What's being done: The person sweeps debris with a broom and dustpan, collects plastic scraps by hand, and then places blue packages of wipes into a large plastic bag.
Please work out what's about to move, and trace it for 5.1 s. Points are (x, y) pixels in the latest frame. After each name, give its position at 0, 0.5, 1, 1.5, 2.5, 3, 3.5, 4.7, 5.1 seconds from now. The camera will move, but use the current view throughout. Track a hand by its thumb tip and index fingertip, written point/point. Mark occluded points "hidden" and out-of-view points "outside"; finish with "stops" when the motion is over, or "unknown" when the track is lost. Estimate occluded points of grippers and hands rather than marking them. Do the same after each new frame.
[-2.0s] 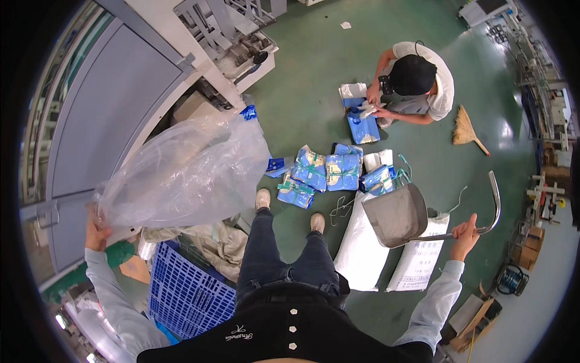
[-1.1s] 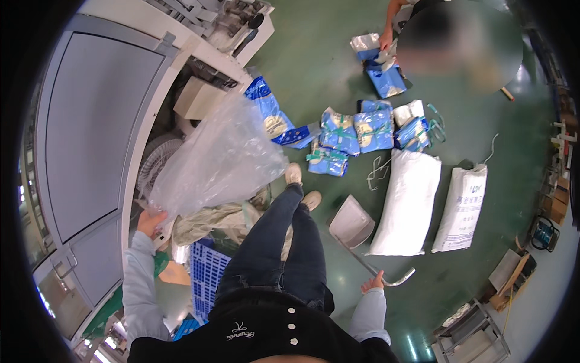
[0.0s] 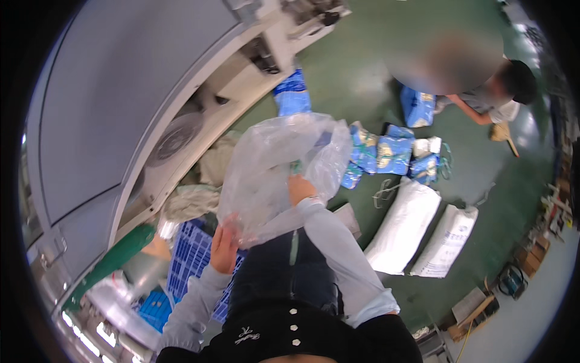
large clear plastic bag: (276, 172) (292, 171) (284, 168) (219, 128) (213, 153) stops
thick stack of blue packaging bags: (418, 105) (418, 105) (418, 105) (418, 105) (418, 105) (296, 109) (296, 113) stops
left hand: (226, 227)/(233, 214) (257, 241)/(249, 201) (243, 236)/(234, 192) (141, 219)/(120, 188) (177, 205)/(163, 199) (291, 187)/(286, 175) (299, 175)/(296, 163) (301, 177)/(298, 165) (296, 172)/(292, 165)
right hand: (290, 186)/(290, 186) (290, 190)/(294, 191) (312, 172)/(323, 169) (321, 121)/(313, 120) (342, 185)/(345, 185) (321, 106)/(325, 98) (314, 105)/(320, 100) (315, 95)/(316, 91) (307, 127)/(308, 121)

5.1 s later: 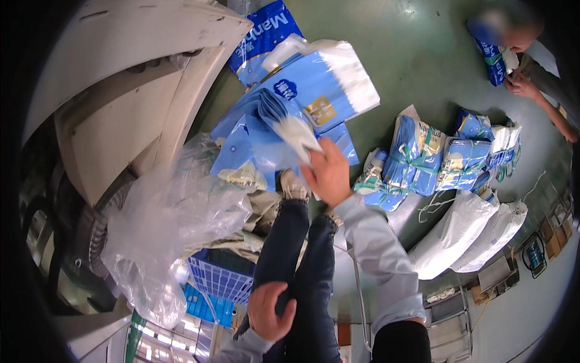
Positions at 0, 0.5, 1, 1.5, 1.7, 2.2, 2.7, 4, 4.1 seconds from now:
thick stack of blue packaging bags: (267, 132) (279, 216) (283, 238) (293, 254) (298, 256) (293, 246) (300, 231) (297, 212) (297, 211)
left hand: (293, 299)/(283, 285) (296, 259)/(272, 227) (279, 243)/(270, 226) (271, 249)/(269, 232) (269, 245)/(268, 229) (257, 245)/(258, 228) (274, 250)/(277, 230) (243, 225)/(244, 198) (242, 225)/(244, 197)
right hand: (308, 164)/(309, 151) (294, 271)/(297, 262) (299, 274)/(297, 273) (314, 260)/(315, 262) (309, 264)/(310, 265) (284, 277)/(296, 250) (296, 245)/(288, 223) (299, 230)/(299, 220) (296, 230)/(296, 221)

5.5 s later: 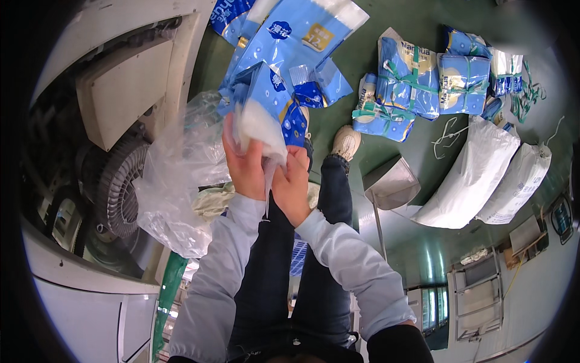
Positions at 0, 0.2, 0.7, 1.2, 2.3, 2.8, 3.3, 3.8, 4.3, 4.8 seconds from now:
thick stack of blue packaging bags: (263, 104) (264, 104) (262, 101) (273, 99) (266, 106) (264, 196) (263, 331) hidden hidden hidden
left hand: (256, 139)/(237, 116) (268, 154)/(256, 132) (255, 151)/(261, 144) (238, 150)/(242, 145) (265, 178)/(271, 166) (244, 284)/(259, 258) outside/(257, 335) unknown
right hand: (273, 166)/(275, 156) (271, 158)/(268, 152) (273, 158)/(283, 145) (305, 120)/(298, 119) (285, 164)/(288, 158) (266, 283)/(267, 274) (268, 341)/(266, 336) unknown

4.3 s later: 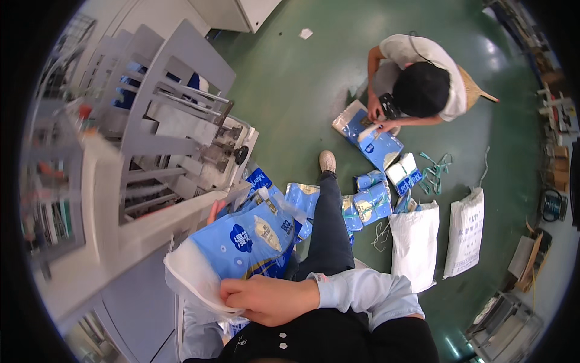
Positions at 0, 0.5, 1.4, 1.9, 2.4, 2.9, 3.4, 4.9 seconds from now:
thick stack of blue packaging bags: (240, 245) (296, 63) hidden hidden hidden hidden hidden outside
left hand: (280, 213)/(263, 188) (266, 168)/(262, 140) outside unknown
right hand: (245, 315)/(237, 309) (333, 36)/(323, 30) unknown

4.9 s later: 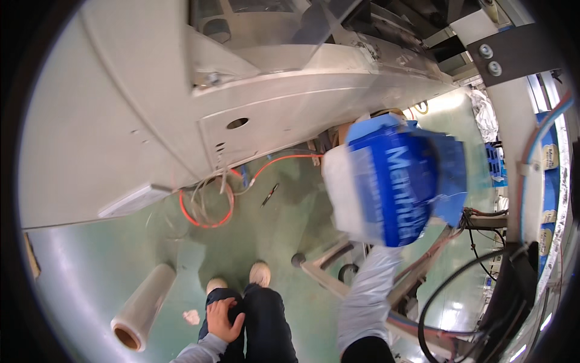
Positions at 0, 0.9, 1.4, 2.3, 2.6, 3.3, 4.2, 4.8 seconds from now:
thick stack of blue packaging bags: (394, 186) (389, 141) (398, 152) (398, 152) (398, 152) hidden hidden hidden
left hand: (242, 317)/(233, 302) (255, 288)/(247, 269) (251, 355)/(242, 346) outside unknown
right hand: (409, 205)/(403, 195) (414, 165)/(412, 165) (212, 253)/(220, 240) outside (74, 329)/(77, 319) unknown

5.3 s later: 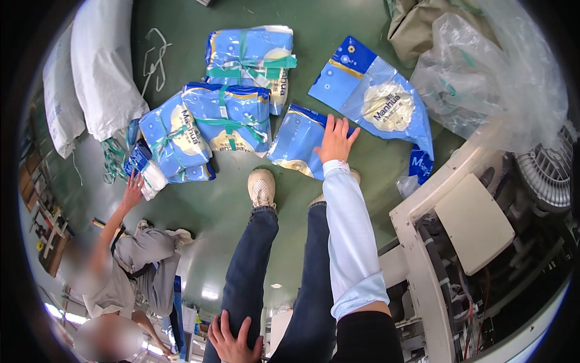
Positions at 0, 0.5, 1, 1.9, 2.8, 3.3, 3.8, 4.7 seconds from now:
thin stack of blue packaging bags: (304, 141) (366, 117) (345, 186) hidden outside outside outside outside
loose blue packaging bag: (376, 98) (357, 75) (288, 124) (93, 355) outside outside (213, 361) hidden
right hand: (319, 147)/(330, 119) (389, 127)/(401, 119) (370, 215)/(371, 195) unknown

